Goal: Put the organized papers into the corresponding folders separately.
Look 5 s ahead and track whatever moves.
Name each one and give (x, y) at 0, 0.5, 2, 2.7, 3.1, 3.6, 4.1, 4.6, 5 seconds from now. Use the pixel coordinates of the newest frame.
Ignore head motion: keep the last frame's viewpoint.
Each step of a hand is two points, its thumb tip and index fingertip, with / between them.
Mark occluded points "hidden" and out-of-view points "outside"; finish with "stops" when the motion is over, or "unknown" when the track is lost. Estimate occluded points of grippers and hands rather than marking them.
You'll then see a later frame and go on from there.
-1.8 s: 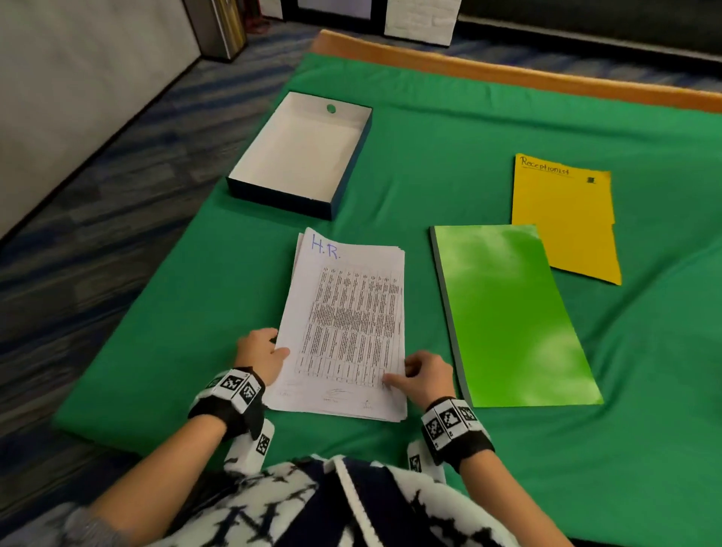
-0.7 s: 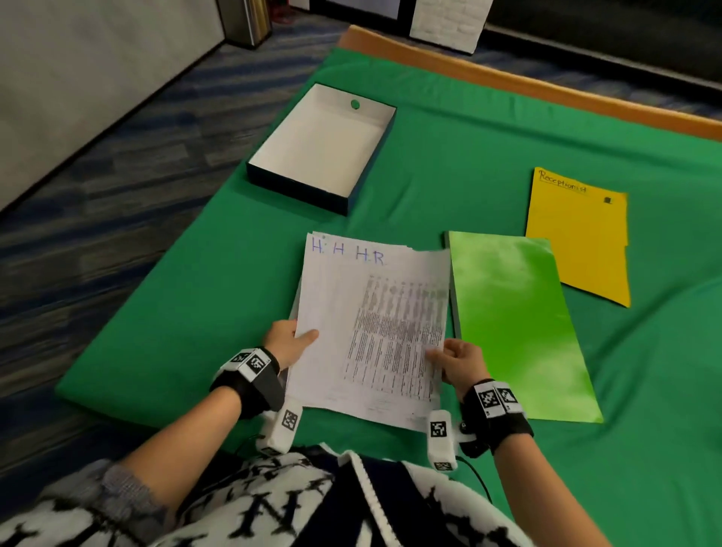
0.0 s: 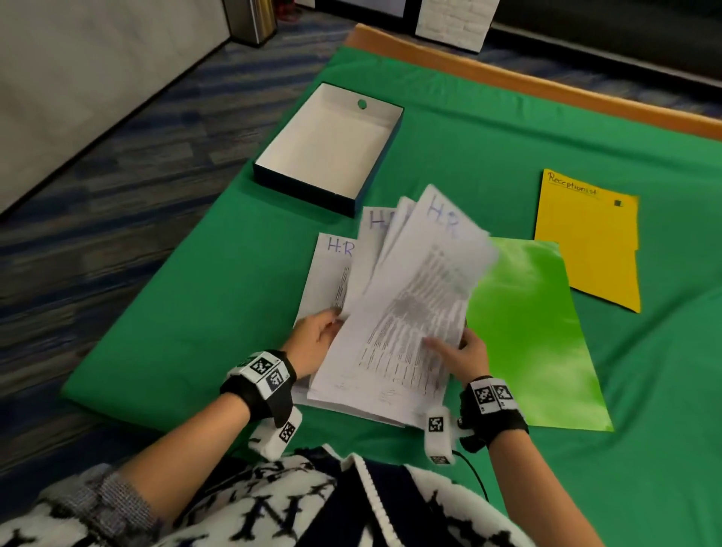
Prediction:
bunch of white printed papers marked H.R.: (404, 307) (449, 307) (428, 314) (491, 271) (471, 260) (448, 241) (445, 283) (438, 275) (489, 289)
bunch of white printed papers marked H.R.: hidden (343, 326) (343, 326) (352, 311) (367, 343) stops
left hand: (340, 326)/(349, 321) (327, 332)/(305, 302) (353, 311)/(342, 302) (315, 307)/(310, 289) (370, 321)/(333, 245) (390, 254)/(375, 240) (399, 273)/(387, 251) (397, 246)/(390, 237) (447, 318)/(439, 307)
right hand: (421, 337)/(439, 337) (469, 322)/(476, 320) (443, 322)/(450, 320) (502, 303)/(511, 293) (499, 285)/(515, 265) (466, 294)/(473, 280) (461, 299)/(477, 273) (468, 335)/(461, 342) (528, 350)/(525, 337)

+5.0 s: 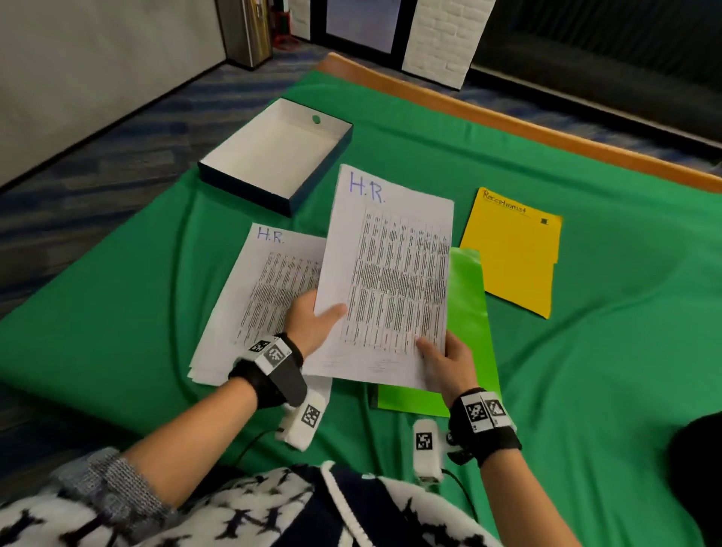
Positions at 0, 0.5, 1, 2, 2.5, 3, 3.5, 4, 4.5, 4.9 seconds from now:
bunch of white printed papers marked H.R.: (386, 280) (406, 324) (428, 327) (478, 292) (479, 306) (509, 326) (550, 281) (441, 311) (429, 325) hidden
green folder with dark spine: (465, 327) (465, 327) (465, 327) (465, 327) (465, 327) (430, 321) (427, 326) (370, 314) (390, 306) (418, 326)
left hand: (341, 303)/(339, 294) (364, 344)/(345, 361) (349, 360)/(348, 362) (403, 340)/(400, 305) (440, 332)/(408, 295) (425, 419)/(415, 359) (390, 375)/(394, 359) (349, 371)/(350, 398) (365, 386)/(369, 351) (369, 396)/(361, 370)
right hand: (420, 339)/(421, 329) (450, 364)/(459, 369) (470, 365)/(466, 372) (488, 365)/(492, 345) (480, 354)/(482, 345) (545, 351)/(543, 342) (547, 330)/(548, 324) (472, 338)/(475, 327) (456, 329)/(462, 330) (486, 329)/(476, 349)

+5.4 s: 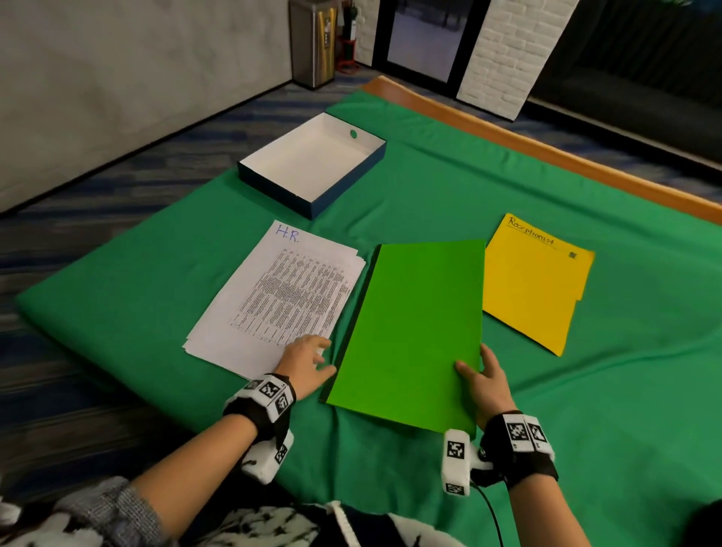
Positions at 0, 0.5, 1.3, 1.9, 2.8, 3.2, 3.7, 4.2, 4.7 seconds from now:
green folder with dark spine: (417, 329) (408, 298) (428, 250) stops
yellow folder marked Receptionist: (536, 282) (536, 282) (536, 282) (531, 281) (443, 281) (428, 279) (424, 285) (417, 252) (519, 276)
yellow folder labeled H.R.: hidden hidden hidden hidden hidden (398, 296) (422, 219) (392, 247) (360, 278)
left hand: (335, 367)/(329, 341) (258, 323)/(214, 294) (252, 321)/(227, 302) (250, 323)/(224, 295) (378, 281)/(375, 298) (376, 288)/(391, 302) (391, 291)/(391, 288) (359, 266)/(354, 242) (307, 270)/(311, 249)
right hand: (456, 365)/(470, 344) (435, 313)/(453, 301) (459, 305)/(467, 301) (454, 291)/(483, 296) (412, 304)/(414, 302) (433, 292)/(432, 286) (385, 315)/(385, 310) (428, 327)/(436, 326) (540, 312)/(562, 317)

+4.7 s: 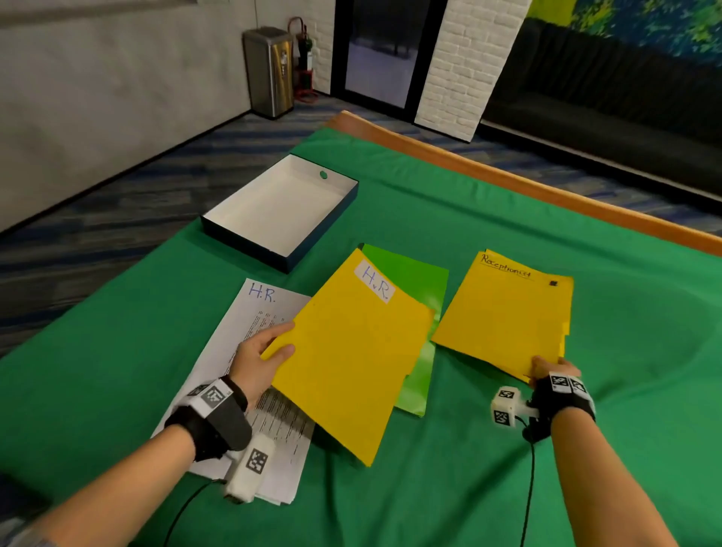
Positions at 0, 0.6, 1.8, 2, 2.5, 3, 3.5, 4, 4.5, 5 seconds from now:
yellow folder labeled H.R.: (352, 352) (354, 350) (395, 405) stops
bunch of white printed papers marked H.R.: (239, 361) (239, 361) (217, 378) (208, 376) (199, 365) (209, 369) (200, 370) stops
left hand: (292, 346)/(294, 321) (291, 358)/(295, 331) (219, 402)/(196, 355) (215, 397)/(198, 349) (213, 401)/(236, 369) (232, 359)/(235, 365) (243, 390)/(249, 357) (212, 362)/(221, 357) (224, 364)/(230, 357) (223, 364)/(228, 360)
right hand: (537, 360)/(558, 361) (384, 383)/(403, 380) (269, 409)/(279, 395) (267, 411)/(278, 396) (243, 358)/(253, 372) (250, 374)/(264, 377) (258, 371)/(259, 357) (282, 371)/(279, 372) (269, 366)/(264, 361) (271, 372)/(276, 369)

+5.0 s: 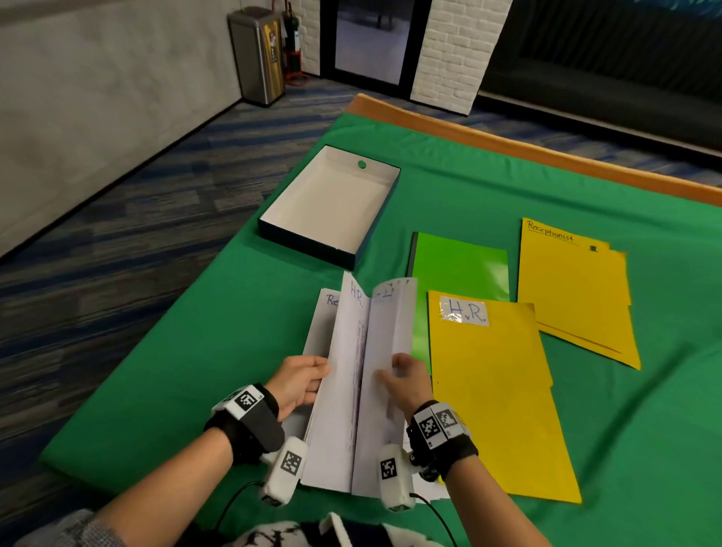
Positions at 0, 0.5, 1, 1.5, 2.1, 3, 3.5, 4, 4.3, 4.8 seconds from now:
bunch of white printed papers marked H.R.: (361, 386) (363, 385) (366, 387) (373, 387) (380, 393) (379, 390) (375, 390) (381, 391) (370, 393) (374, 394)
left hand: (330, 369)/(333, 364) (336, 369)/(342, 365) (351, 358)/(351, 363) (325, 381)/(332, 344) (347, 367)/(348, 366) (345, 358)/(319, 367) (341, 366)/(326, 339) (362, 361)/(346, 370) (337, 357)/(318, 369) (338, 366)/(311, 381)
right hand: (376, 372)/(379, 369) (379, 372)/(372, 347) (344, 377)/(358, 361) (361, 380)/(363, 372) (368, 382)/(376, 385) (379, 378)/(369, 356) (358, 383)/(374, 393) (362, 385)/(384, 387) (373, 385)/(395, 385) (382, 385)/(400, 383)

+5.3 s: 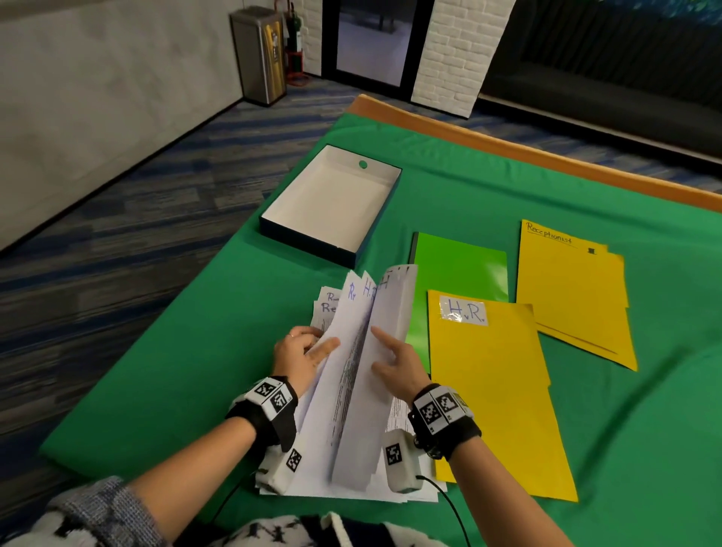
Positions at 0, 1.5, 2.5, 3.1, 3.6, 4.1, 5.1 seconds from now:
yellow folder labeled H.R.: (494, 390) (494, 390) (494, 390) (494, 390) (494, 391) (527, 391) (474, 411)
bunch of white printed papers marked H.R.: (363, 381) (368, 374) (375, 339) (603, 443) (626, 475) (626, 478) (547, 420)
left hand: (337, 341)/(316, 363) (346, 379)/(331, 352) (346, 350)/(326, 324) (472, 455)/(473, 429) (502, 484)/(482, 432) (485, 463)/(476, 459) (426, 418)/(418, 455)
right hand: (374, 365)/(374, 324) (319, 468)/(316, 465) (388, 393)/(398, 376) (644, 532)/(631, 540) outside outside (595, 492)/(585, 483)

